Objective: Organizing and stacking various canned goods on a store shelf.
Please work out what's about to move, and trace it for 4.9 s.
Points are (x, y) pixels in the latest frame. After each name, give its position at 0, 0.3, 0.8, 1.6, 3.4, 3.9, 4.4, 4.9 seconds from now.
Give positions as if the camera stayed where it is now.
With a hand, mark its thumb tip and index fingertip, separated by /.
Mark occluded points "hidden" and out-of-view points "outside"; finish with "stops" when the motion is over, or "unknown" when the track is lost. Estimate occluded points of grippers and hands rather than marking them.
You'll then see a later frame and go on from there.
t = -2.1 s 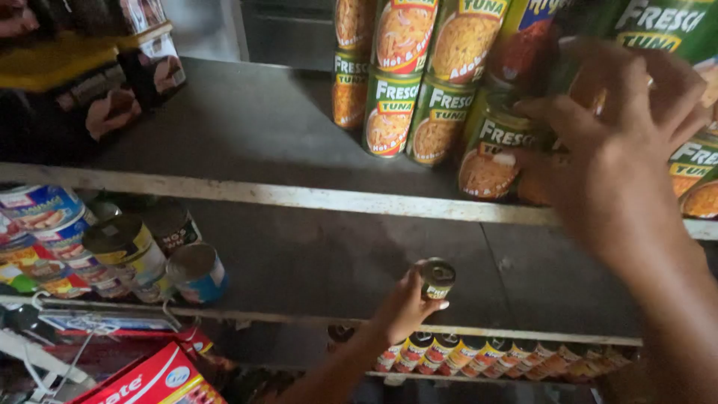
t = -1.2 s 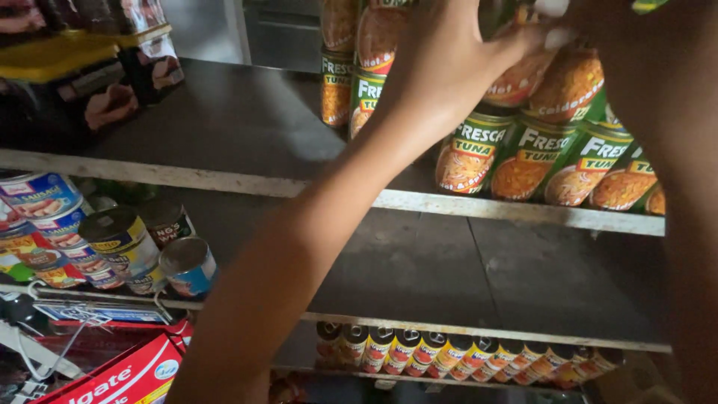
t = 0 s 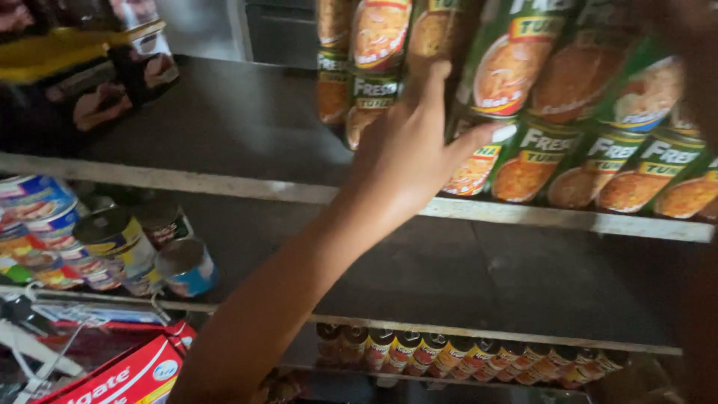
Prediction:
left hand: (493, 132)/(453, 87) (536, 245)/(537, 199) outside outside outside outside outside outside

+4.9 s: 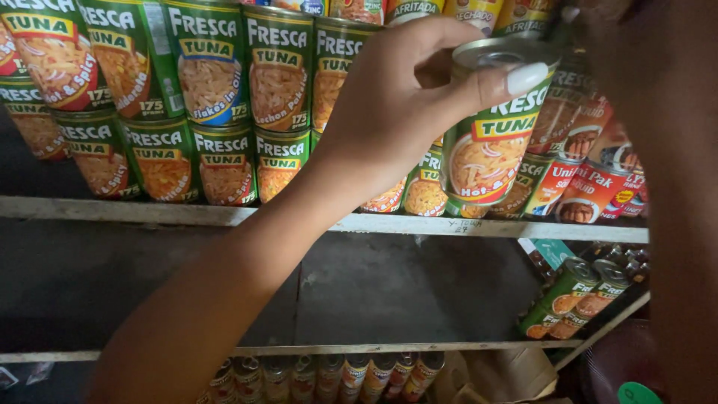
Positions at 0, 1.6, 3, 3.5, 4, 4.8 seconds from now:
green Fresca hot & spicy tuna can: (494, 126) (606, 18) (582, 22) hidden hidden hidden
green Fresca caldereta tuna can: (570, 286) (570, 286) (570, 286) (570, 286) (593, 286) (642, 286)
left hand: (508, 79)/(501, 43) outside unknown
right hand: (584, 4)/(589, 23) (598, 19)/(613, 4) (595, 32)/(611, 27) (593, 43)/(592, 37) unknown

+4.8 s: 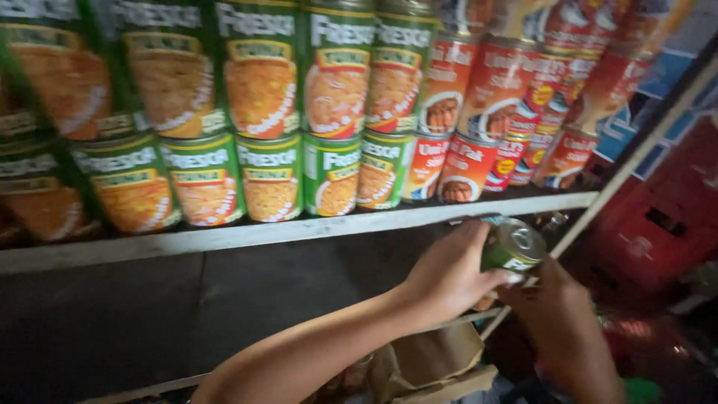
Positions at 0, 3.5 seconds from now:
left hand: (506, 273)/(487, 224) (482, 291)/(520, 296)

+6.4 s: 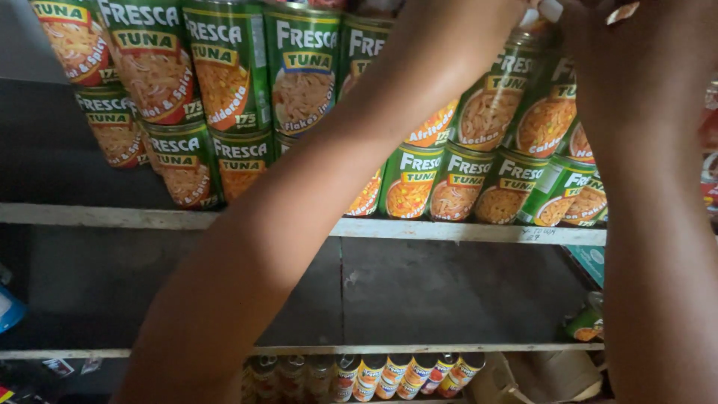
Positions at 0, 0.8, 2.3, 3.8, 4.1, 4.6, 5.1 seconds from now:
green Fresca tuna can: (586, 322) (586, 322) (511, 298) (359, 320) stops
green Fresca hot & spicy tuna can: hidden (622, 331) (520, 301) (459, 7) (475, 23) (477, 14) (460, 15)
right hand: (578, 21)/(579, 11) (675, 87)/(664, 89) (505, 314)/(529, 296) (553, 4)/outside (529, 14)/(517, 4) outside (533, 13)/(524, 16)

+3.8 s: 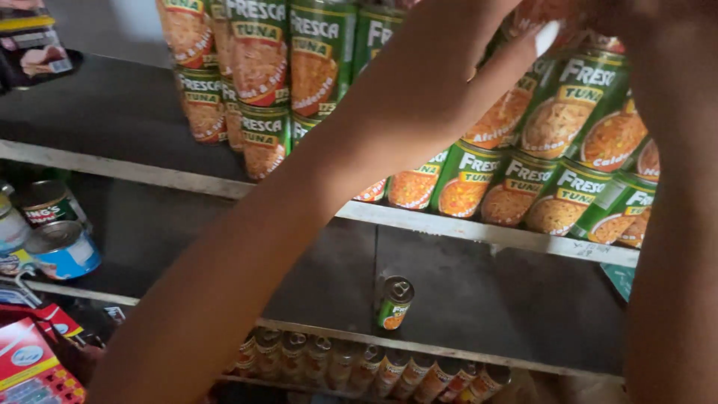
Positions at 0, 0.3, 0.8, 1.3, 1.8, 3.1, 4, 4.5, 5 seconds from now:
green Fresca tuna can: (394, 303) (394, 303) (394, 303) (394, 303) (394, 303) (545, 158) outside outside outside
green Fresca hot & spicy tuna can: (544, 22) (559, 38) (556, 30) (541, 30) (547, 41) outside stops
left hand: (545, 43)/outside (534, 61)/(558, 0) unknown
right hand: (630, 24)/(631, 7) (605, 33)/(593, 22) (620, 18)/(615, 17) (610, 32)/(599, 34) (608, 54)/(595, 43) (543, 207)/(569, 141) outside outside outside

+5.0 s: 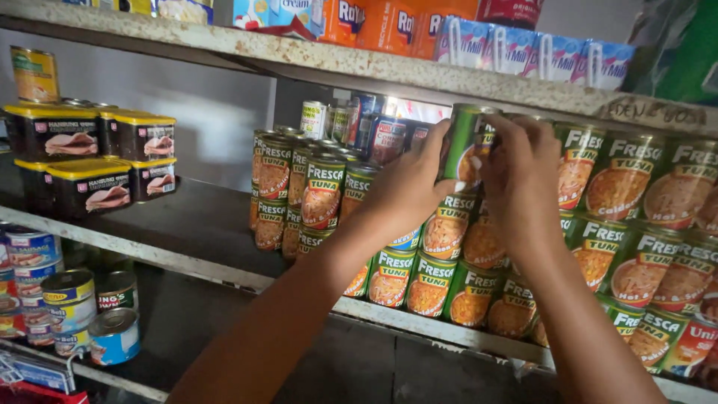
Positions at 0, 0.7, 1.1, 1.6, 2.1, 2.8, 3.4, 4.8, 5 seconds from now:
yellow Argentina corned beef can: hidden hidden hidden outside outside outside outside (243, 213) (259, 221)
yellow Argentina corned beef can: hidden hidden hidden hidden hidden outside outside (286, 231) (279, 251)
left hand: (455, 186)/(444, 121) outside outside outside outside outside outside/(333, 377) (248, 237)/(228, 201) (260, 241)/(248, 210)
right hand: (489, 162)/(493, 118) outside outside outside outside outside outside/(403, 400) (276, 262)/(323, 206) (275, 264)/(291, 223)

